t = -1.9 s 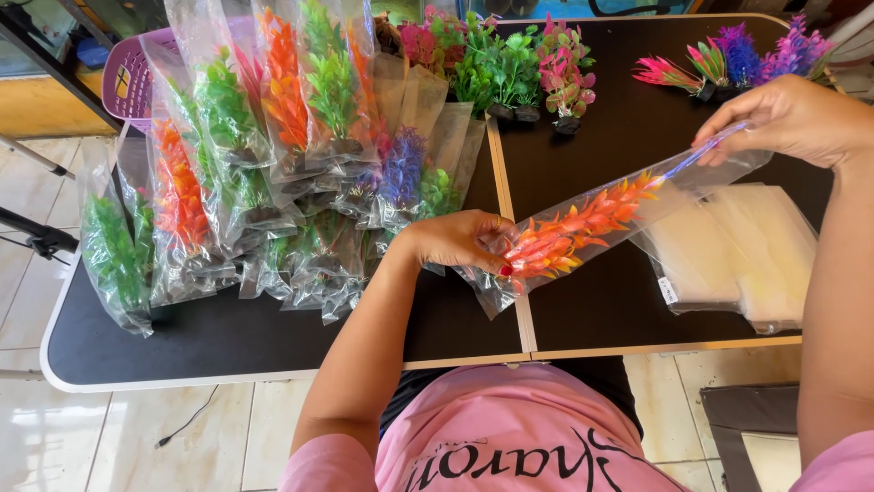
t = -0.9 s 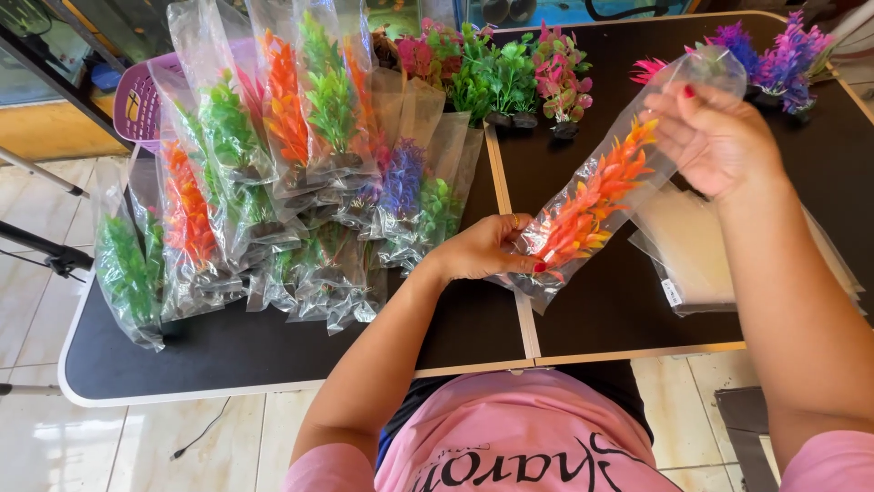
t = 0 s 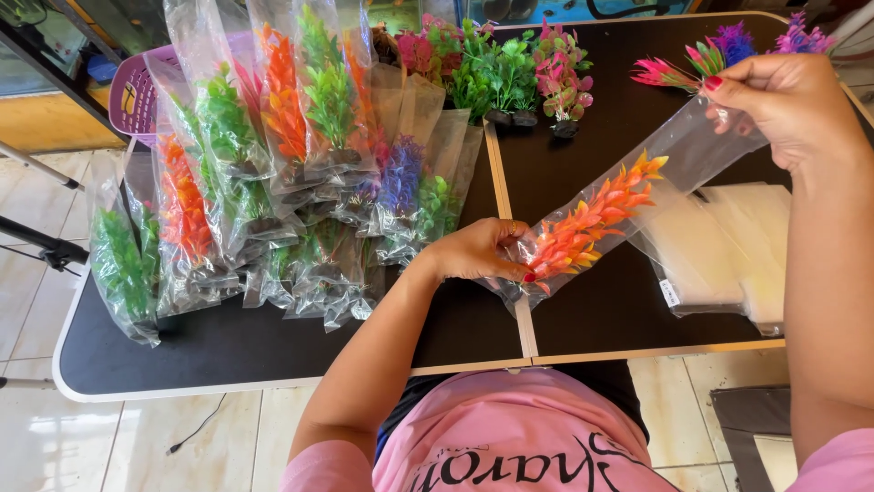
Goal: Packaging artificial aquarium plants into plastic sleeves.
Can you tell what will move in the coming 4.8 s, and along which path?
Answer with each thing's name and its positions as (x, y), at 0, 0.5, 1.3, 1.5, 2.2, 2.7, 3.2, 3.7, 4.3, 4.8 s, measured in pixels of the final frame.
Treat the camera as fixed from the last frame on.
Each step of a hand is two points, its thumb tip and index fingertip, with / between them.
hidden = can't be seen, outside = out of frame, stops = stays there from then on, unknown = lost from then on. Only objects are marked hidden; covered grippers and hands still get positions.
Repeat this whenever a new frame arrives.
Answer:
orange plastic plant in clear sleeve: (604, 215) (607, 216) (623, 226) (621, 231) (488, 217) (258, 85) (265, 84) (275, 84) (266, 91) (266, 91)
clear plastic sleeve: (754, 250) (754, 250) (754, 250) (754, 250) (754, 250) (754, 250) (754, 250) (754, 250) (765, 250) (788, 180)
left hand: (530, 280)/(540, 254) (533, 276)/(532, 264) (553, 289)/(554, 274) (556, 300)/(556, 281) (446, 304)/(448, 279) (273, 135)/(234, 119) (307, 134)/(255, 98) (325, 135)/(269, 82) (495, 243)/(496, 207) (515, 256)/(515, 223)
right hand: (708, 84)/(712, 90) (720, 69)/(739, 81) (745, 111)/(723, 112) (737, 121)/(712, 126) (683, 172)/(686, 178) (570, 274)/(565, 282) (563, 281)/(559, 284) (706, 238)/(702, 229) (761, 252)/(772, 261) (848, 167)/(839, 162)

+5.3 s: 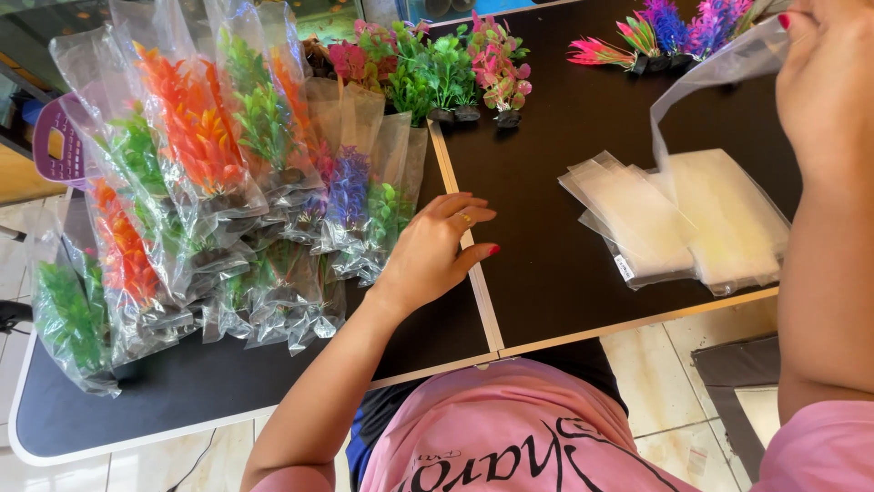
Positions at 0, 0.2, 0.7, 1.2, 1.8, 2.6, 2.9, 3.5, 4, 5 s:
clear plastic sleeve: (710, 75) (654, 81) (488, 225) (465, 230) (475, 229) (501, 230) (499, 216) (472, 222) (468, 179) (473, 256)
left hand: (493, 248)/(492, 215) (530, 214)/(519, 162) (487, 188)/(482, 192) (466, 180)/(468, 173) (476, 192)/(474, 182) (486, 221)/(466, 232) (467, 225)/(462, 203) (400, 154)/(394, 185) (361, 146)/(374, 131) (447, 172)/(444, 177)
right hand: (797, 11)/(789, 29) (695, 38)/(693, 54) (502, 183)/(495, 134) (501, 149)/(511, 150) (511, 136)/(520, 149) (484, 200)/(471, 145) (489, 190)/(494, 192) (473, 211)/(458, 165) (465, 172)/(476, 193) (450, 197)/(464, 187)

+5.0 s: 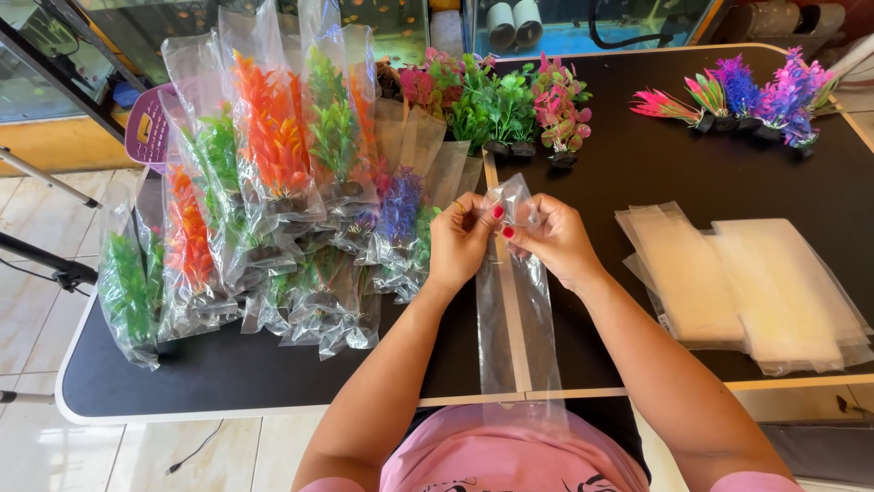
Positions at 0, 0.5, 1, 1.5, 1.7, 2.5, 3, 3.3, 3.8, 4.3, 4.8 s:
clear plastic sleeve: (516, 294) (522, 286) (518, 258) (517, 219) (515, 227) (529, 176) (536, 176) (559, 172) (521, 254) (522, 269) (507, 282)
left hand: (502, 208)/(497, 212) (525, 233)/(519, 222) (494, 207)/(503, 208) (514, 220)/(503, 230) (505, 217)/(503, 234) (497, 222)/(502, 220) (519, 236)/(503, 242) (541, 263)/(526, 240) (514, 230)/(518, 228) (509, 222)/(501, 222) (509, 221)/(510, 226)
right hand: (501, 232)/(514, 224) (540, 195)/(536, 200) (494, 234)/(496, 238) (517, 205)/(519, 210) (499, 221)/(505, 226) (507, 224)/(515, 219) (537, 189)/(531, 184) (549, 187)/(550, 186) (528, 195)/(520, 194) (539, 189)/(523, 187) (525, 194)/(517, 202)

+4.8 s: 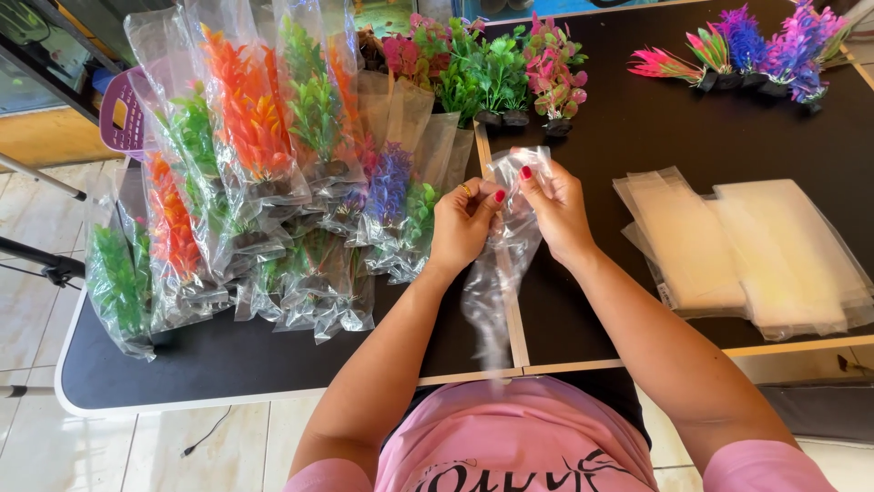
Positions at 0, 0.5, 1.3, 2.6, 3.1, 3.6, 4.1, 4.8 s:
clear plastic sleeve: (503, 257) (516, 273) (510, 269) (509, 277) (509, 287) (510, 288) (507, 287) (500, 289)
pink and green round-leaf plastic plant: (556, 74) (556, 74) (558, 66) (640, 86) (600, 94) (575, 97) (529, 96) (487, 133)
left hand: (503, 193)/(504, 199) (511, 190)/(511, 197) (516, 195)/(508, 199) (509, 196)/(500, 194) (520, 201)/(507, 195) (518, 204)/(505, 198) (523, 197)/(516, 183) (514, 186)/(496, 151)
right hand: (518, 164)/(510, 173) (520, 170)/(520, 182) (558, 118)/(584, 100) (549, 141)/(560, 115) (521, 184)/(535, 148) (515, 184)/(527, 146) (506, 191)/(520, 166) (509, 190)/(513, 180)

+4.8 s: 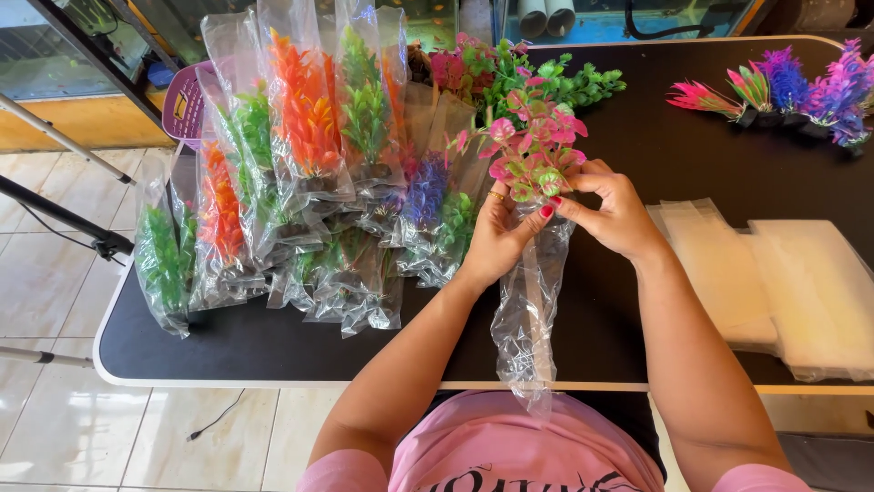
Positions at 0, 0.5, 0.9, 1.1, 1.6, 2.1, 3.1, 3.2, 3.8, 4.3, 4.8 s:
clear plastic sleeve: (530, 303) (519, 300) (518, 300) (534, 301) (523, 298) (513, 289) (553, 315) (554, 316) (528, 306) (524, 303) (517, 308)
pink and green round-leaf plastic plant: (535, 150) (538, 169) (541, 183) (544, 183) (541, 166) (542, 173) (549, 173) (546, 171) (541, 180) (544, 181) (541, 189)
left hand: (553, 204)/(538, 168) (547, 204)/(544, 203) (525, 201)/(529, 228) (538, 207)/(539, 215) (542, 204)/(529, 192) (524, 195)/(518, 196) (550, 217)/(538, 207) (550, 213)/(536, 208) (521, 192)/(516, 202) (526, 190)/(525, 183) (539, 200)/(535, 198)
right hand: (547, 208)/(551, 198) (557, 208)/(567, 205) (571, 188)/(578, 197) (580, 183)/(588, 191) (570, 182)/(579, 191) (574, 184)/(583, 194) (578, 179)/(577, 185) (575, 172)/(573, 183) (556, 185)/(567, 193) stops

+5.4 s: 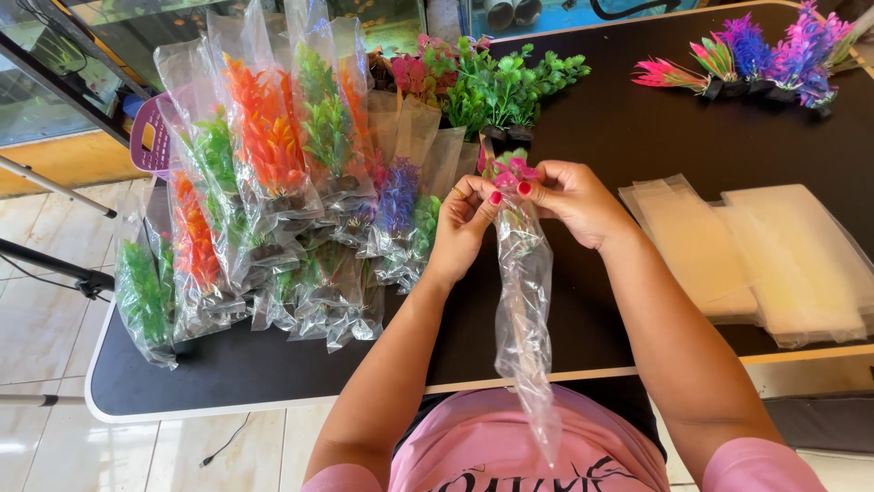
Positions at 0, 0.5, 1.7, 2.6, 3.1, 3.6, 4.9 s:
clear plastic sleeve: (524, 314) (561, 302) (541, 297) (541, 292) (542, 294) (573, 301) (573, 301)
pink and green round-leaf plastic plant: (513, 189) (512, 162) (515, 161) (505, 158) (507, 159) (510, 180) (511, 186)
left hand: (501, 194)/(498, 191) (512, 203)/(502, 199) (502, 196)/(494, 196) (488, 192)/(485, 198) (478, 185)/(475, 191) (513, 209)/(502, 208) (509, 201)/(510, 204)
right hand: (514, 183)/(526, 193) (533, 168)/(550, 178) (538, 162)/(546, 171) (536, 167)/(549, 172) (536, 168)/(548, 175) (523, 168)/(528, 175) (520, 176)/(529, 188)

